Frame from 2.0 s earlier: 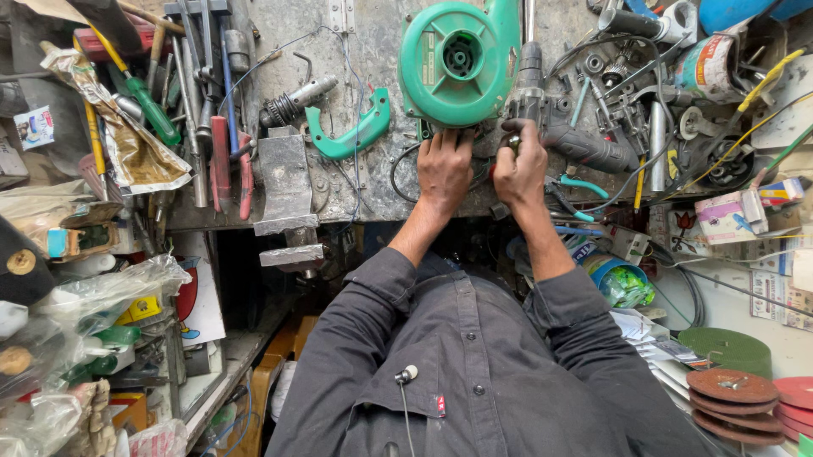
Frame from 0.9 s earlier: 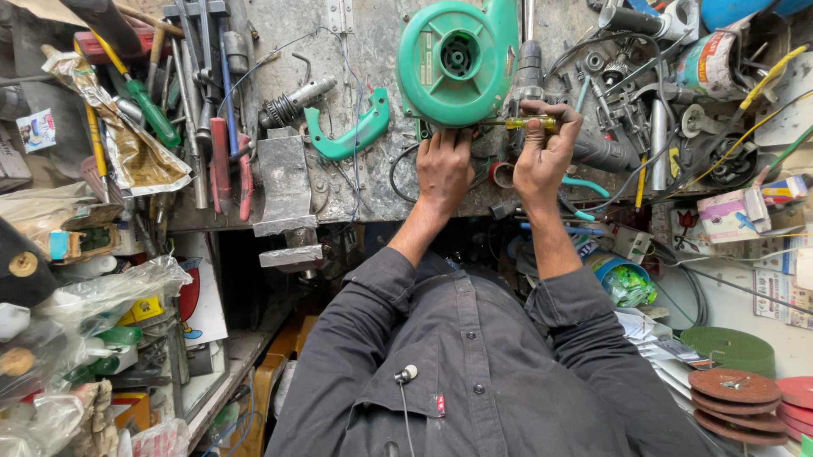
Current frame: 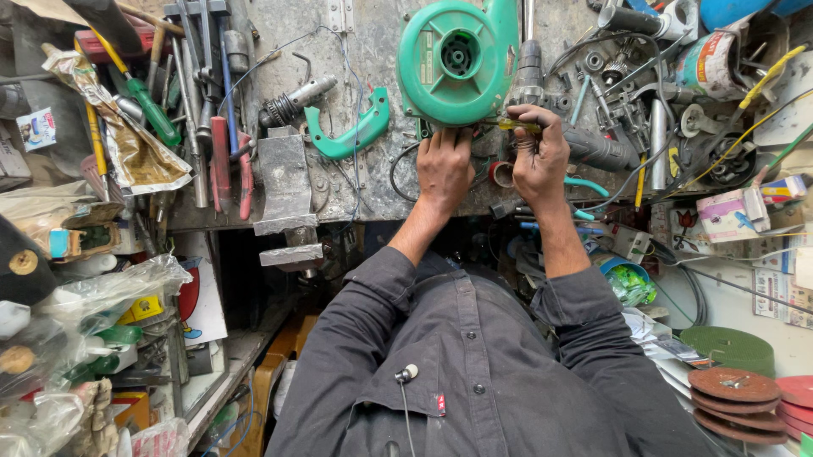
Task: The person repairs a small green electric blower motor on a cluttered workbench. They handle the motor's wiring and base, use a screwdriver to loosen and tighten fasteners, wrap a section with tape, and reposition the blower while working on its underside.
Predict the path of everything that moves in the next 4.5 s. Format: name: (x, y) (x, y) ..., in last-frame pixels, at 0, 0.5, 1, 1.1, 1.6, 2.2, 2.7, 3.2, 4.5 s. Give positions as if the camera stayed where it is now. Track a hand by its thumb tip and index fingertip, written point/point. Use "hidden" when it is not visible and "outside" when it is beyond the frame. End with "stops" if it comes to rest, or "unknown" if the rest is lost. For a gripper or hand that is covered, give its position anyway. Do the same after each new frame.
right hand: (520, 124)/(525, 117) (521, 123)/(525, 116) (516, 122)/(517, 109) (515, 122)/(516, 104) (517, 122)/(519, 104) (515, 123)/(518, 106) (505, 124)/(518, 110) (508, 129)/(523, 103) (506, 129)/(502, 115)

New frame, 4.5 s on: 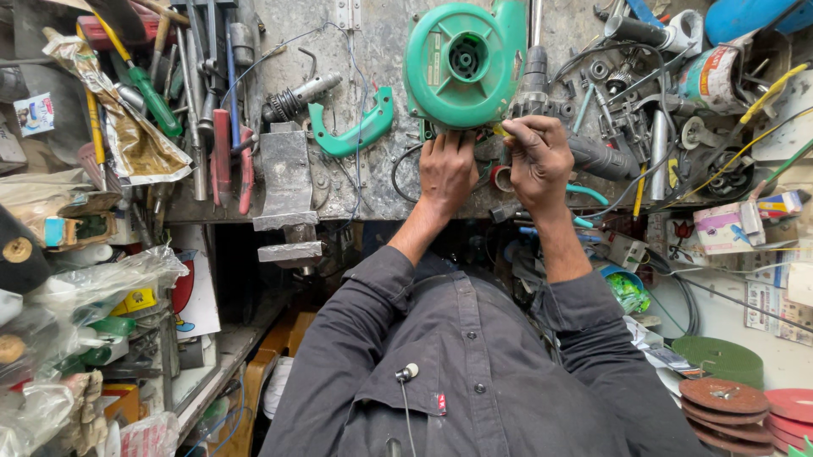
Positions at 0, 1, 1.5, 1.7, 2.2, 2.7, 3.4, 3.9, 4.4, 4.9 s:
right hand: (509, 134)/(505, 120) (506, 134)/(510, 114) (508, 135)/(506, 118) (495, 132)/(500, 113) (511, 131)/(517, 108) (508, 136)/(510, 114) (506, 134)/(505, 118) (508, 132)/(509, 112) (500, 132)/(506, 114) (494, 137)/(501, 114)

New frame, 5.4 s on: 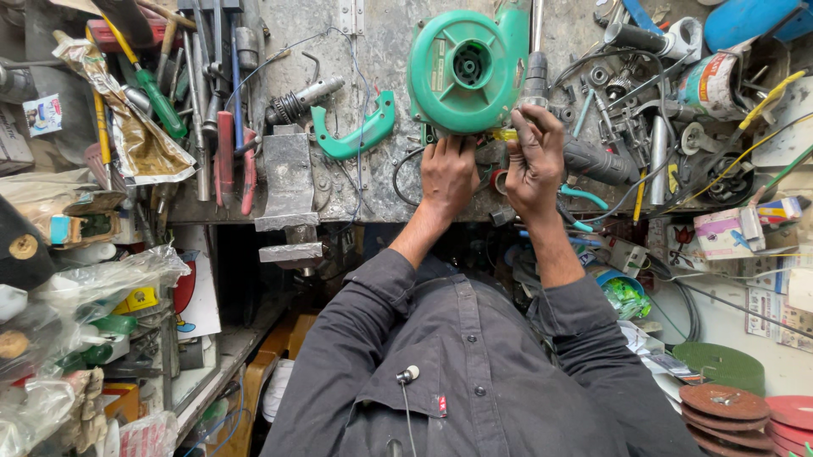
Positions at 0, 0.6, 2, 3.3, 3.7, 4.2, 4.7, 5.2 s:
right hand: (510, 138)/(511, 117) (497, 135)/(499, 115) (494, 136)/(510, 120) (493, 140)/(494, 122) (505, 136)/(512, 125) (499, 131)/(511, 120) (508, 141)/(497, 122) (501, 136)/(503, 118)

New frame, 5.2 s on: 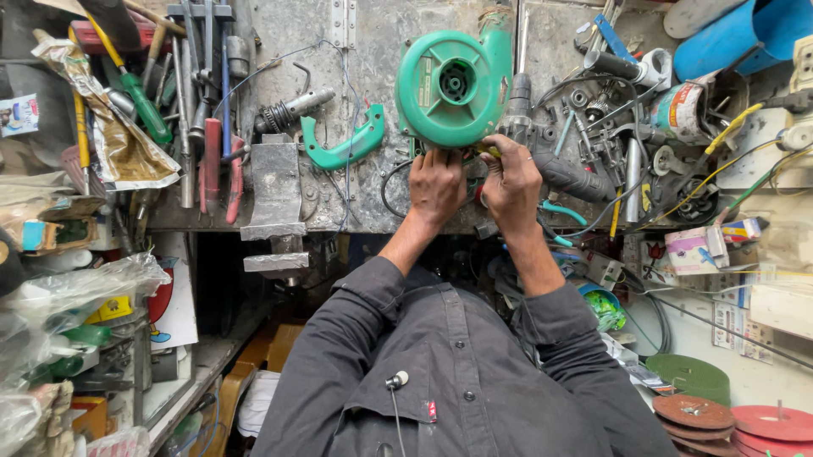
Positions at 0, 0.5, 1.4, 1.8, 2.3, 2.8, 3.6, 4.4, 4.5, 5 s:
small yellow screwdriver: (492, 151) (570, 148) (559, 148) stops
black power cord: (384, 188) (405, 156) (425, 177) (423, 180) (400, 199) stops
left hand: (457, 164)/(454, 156) (405, 178)/(399, 160) (423, 187)/(425, 177) (423, 190)/(426, 178) (408, 148)/(407, 131) (423, 133)/(410, 117) (417, 135)/(411, 127) (424, 128)/(418, 126) (424, 125)/(422, 126) (422, 146)/(408, 123)
right hand: (485, 153)/(488, 136) (565, 151)/(575, 152) (449, 147)/(462, 144) (438, 148)/(450, 143) (426, 157)/(428, 146) (428, 155)/(429, 144) (425, 150)/(426, 143) (438, 147)/(441, 142) (436, 146)/(436, 141) (436, 156)/(438, 149)

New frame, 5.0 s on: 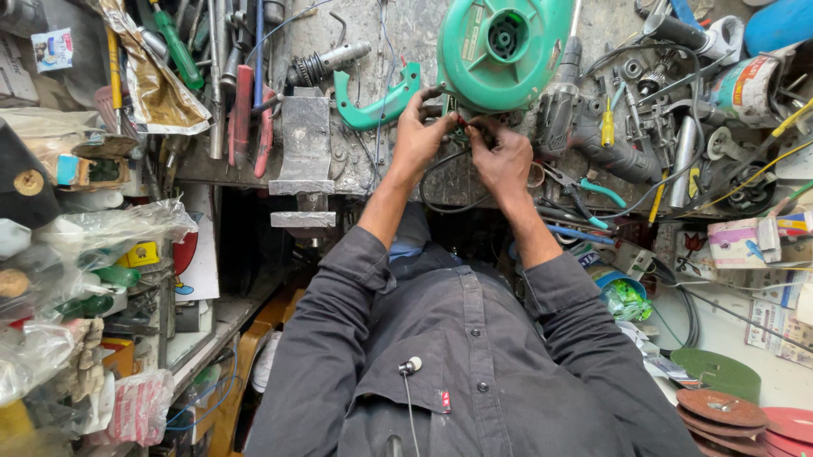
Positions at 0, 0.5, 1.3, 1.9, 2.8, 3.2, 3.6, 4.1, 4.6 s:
black power cord: (424, 175) (455, 155) (443, 209) (450, 138) (436, 133) (426, 165) (421, 150) (435, 135) (447, 125)
left hand: (456, 115)/(443, 90) (462, 126)/(463, 114) (465, 135)/(473, 124) (452, 145)/(449, 129) (446, 130)/(441, 119) (448, 128)/(443, 118) (411, 124)/(410, 112) (418, 123)/(425, 110) (446, 128)/(450, 111)
right hand: (471, 126)/(474, 119) (494, 138)/(494, 124) (480, 143)/(485, 124) (475, 131)/(478, 120) (465, 152)/(473, 128) (475, 146)/(471, 125) stops

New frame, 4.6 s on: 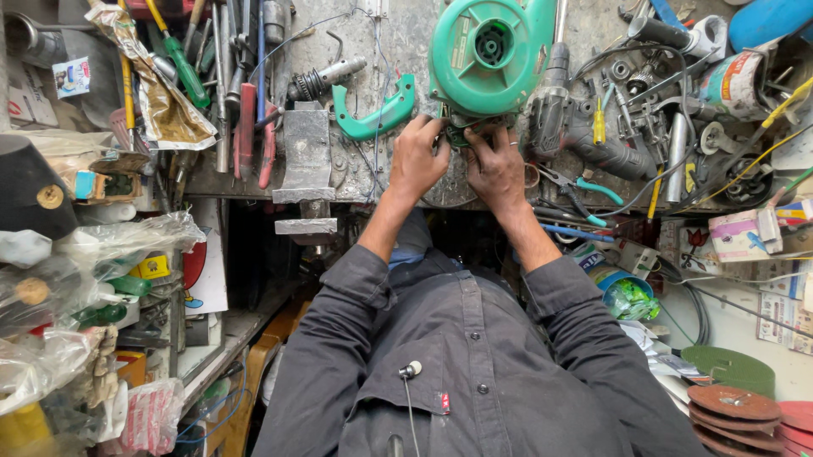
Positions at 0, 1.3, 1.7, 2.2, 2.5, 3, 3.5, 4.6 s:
small yellow screwdriver: (598, 122) (598, 122) (598, 122) (598, 122) (598, 122) (598, 122) (598, 115) (474, 127)
left hand: (443, 138)/(447, 121) (456, 142)/(452, 119) (453, 144)/(452, 119) (447, 142)/(454, 115) (447, 140)/(455, 111) (451, 138)/(443, 127) (454, 141)/(444, 130) (461, 136)/(451, 126)
right hand: (468, 151)/(467, 131) (464, 155)/(466, 131) (467, 154)/(469, 130) (457, 138)/(461, 129) (453, 130)/(458, 123) (454, 134)/(459, 127) (592, 124)/(618, 113) (493, 131)/(487, 118)

